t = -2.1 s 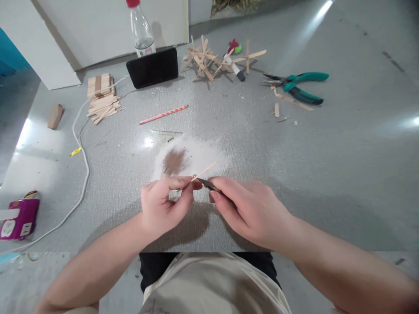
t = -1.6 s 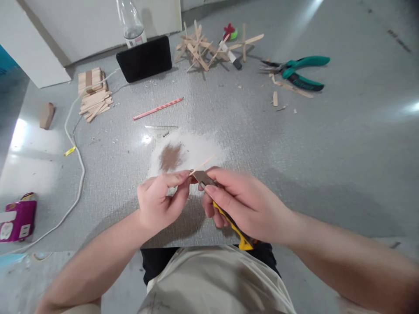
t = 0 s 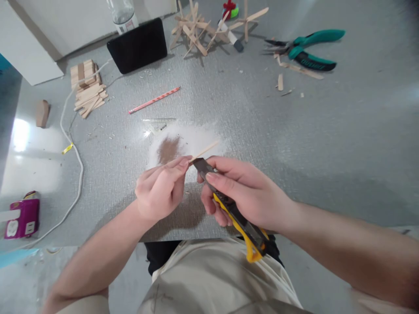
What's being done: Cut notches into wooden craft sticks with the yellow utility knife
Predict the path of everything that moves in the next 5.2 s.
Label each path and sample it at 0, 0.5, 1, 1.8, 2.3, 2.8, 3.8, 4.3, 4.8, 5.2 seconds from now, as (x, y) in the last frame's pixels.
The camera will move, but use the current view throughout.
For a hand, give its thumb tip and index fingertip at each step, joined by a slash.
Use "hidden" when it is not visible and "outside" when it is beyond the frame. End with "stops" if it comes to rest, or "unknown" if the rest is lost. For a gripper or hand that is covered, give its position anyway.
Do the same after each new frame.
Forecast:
wooden craft stick: (195, 158) (185, 152) (187, 156) (201, 168) (202, 167) (196, 161) (191, 156) stops
yellow utility knife: (230, 208) (227, 180) (248, 183) (225, 179) (221, 177) (235, 164) (210, 170) (209, 170) (208, 168) (207, 166)
left hand: (181, 167)/(191, 168) (177, 160)/(179, 157) (179, 165)/(180, 163) (196, 176)/(196, 177) (195, 177)/(198, 179) (191, 170)/(190, 170) (182, 165)/(184, 163) (182, 165)/(186, 163) (183, 168)/(189, 168) (181, 165)/(184, 166)
right hand: (201, 175)/(203, 185) (210, 174)/(216, 186) (226, 183)/(215, 181) (209, 170)/(208, 175) (210, 170)/(209, 173) (219, 162)/(219, 165) (212, 173)/(216, 181) (211, 175)/(215, 183) (218, 172)/(217, 182) (219, 170)/(217, 178)

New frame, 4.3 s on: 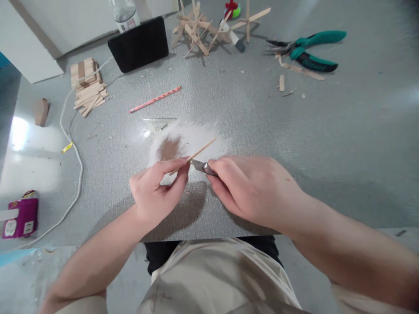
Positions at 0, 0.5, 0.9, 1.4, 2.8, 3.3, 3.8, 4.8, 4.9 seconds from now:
wooden craft stick: (193, 156) (192, 157) (191, 156) (204, 169) (202, 176) (212, 202) (214, 204) (211, 198) (202, 183)
yellow utility knife: (211, 170) (209, 168) (209, 166) (254, 170) (258, 172) (235, 186) (225, 197) (227, 187) (227, 186)
left hand: (183, 165)/(187, 163) (184, 168)/(190, 168) (182, 165)/(185, 166) (192, 181)/(195, 184) (194, 179)/(197, 177) (191, 193)/(207, 193) (193, 196)/(209, 197) (189, 193)/(199, 193) (189, 189)/(194, 186)
right hand: (213, 175)/(217, 183) (220, 172)/(219, 182) (220, 171)/(218, 178) (219, 167)/(222, 162) (243, 166)/(239, 166) (233, 182)/(214, 190) (230, 192)/(205, 198) unknown

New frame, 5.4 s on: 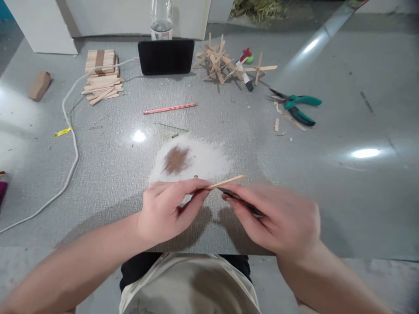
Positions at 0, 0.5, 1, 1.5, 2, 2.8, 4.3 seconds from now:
wooden craft stick: (213, 186) (214, 182) (213, 178) (229, 193) (229, 192) (229, 191) (246, 222)
yellow utility knife: (247, 206) (243, 203) (248, 199) (268, 202) (272, 201) (271, 199) hidden
left hand: (205, 189)/(209, 187) (205, 189)/(210, 186) (203, 186)/(208, 181) (206, 199)/(226, 205) (214, 193)/(218, 190) (221, 198)/(223, 195) (226, 214)/(232, 219)
right hand: (233, 196)/(220, 191) (229, 197)/(219, 193) (234, 195)/(224, 192) (240, 185)/(239, 197) (241, 188)/(240, 197) (266, 187)/(258, 192) (247, 223)/(230, 222)

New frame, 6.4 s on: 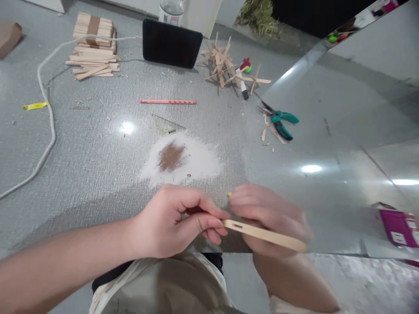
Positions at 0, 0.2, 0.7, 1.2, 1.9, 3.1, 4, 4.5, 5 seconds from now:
wooden craft stick: (247, 229) (234, 207) (215, 184) (210, 178) (193, 164) (196, 165) stops
yellow utility knife: (230, 194) (234, 196) (242, 198) (247, 189) (251, 175) (248, 184) (233, 178) (230, 179) (226, 184)
left hand: (230, 218)/(223, 224) (212, 200)/(222, 207) (206, 192)/(212, 203) (206, 187)/(207, 191) (181, 170)/(183, 172) (190, 172)/(189, 176) (191, 174)/(192, 177) (192, 174)/(191, 182) (193, 174)/(192, 183)
right hand: (237, 219)/(224, 221) (234, 214)/(222, 218) (227, 191)/(220, 194) (233, 185)/(226, 180) (241, 147)/(235, 140) (212, 173)/(208, 163) (209, 174)/(202, 159) (208, 173)/(200, 160) (206, 176)/(199, 166)

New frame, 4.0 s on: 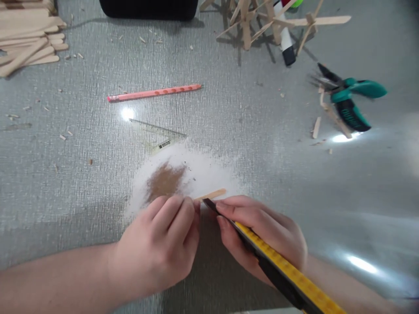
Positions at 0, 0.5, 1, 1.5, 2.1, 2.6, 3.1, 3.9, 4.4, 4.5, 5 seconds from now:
yellow utility knife: (272, 259) (266, 260) (257, 261) (253, 265) (258, 260) (252, 268) (259, 263) (262, 265) (259, 264) (258, 264) (263, 272)
left hand: (194, 219)/(197, 218) (195, 218)/(195, 227) (197, 219)/(196, 230) (198, 219)/(198, 230) (197, 218)/(198, 230) (198, 217)/(196, 227) (199, 219)/(199, 227) (199, 216)/(197, 232) (199, 217)/(197, 231) stops
right hand: (223, 219)/(211, 210) (220, 217)/(206, 211) (218, 219)/(205, 216) (215, 218)/(211, 223) (220, 216)/(211, 215) (216, 219)/(212, 225) (219, 217)/(211, 219) (221, 219)/(213, 219) (218, 218)/(209, 216) (218, 218)/(208, 216) (217, 219)/(214, 227)

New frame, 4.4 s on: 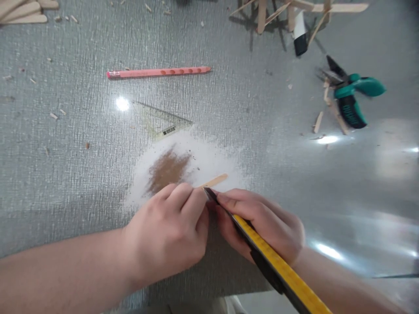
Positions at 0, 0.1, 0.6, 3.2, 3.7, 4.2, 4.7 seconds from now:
yellow utility knife: (265, 251) (265, 251) (269, 259) (279, 254) (280, 253) stops
left hand: (203, 206)/(200, 220) (203, 206)/(199, 220) (204, 207)/(200, 217) (191, 183)/(184, 195) (189, 182)/(188, 192) (191, 183)/(189, 192) (192, 184)/(189, 191)
right hand: (221, 207)/(214, 205) (221, 207)/(214, 204) (220, 208)/(219, 215) (211, 199)/(216, 217) unknown

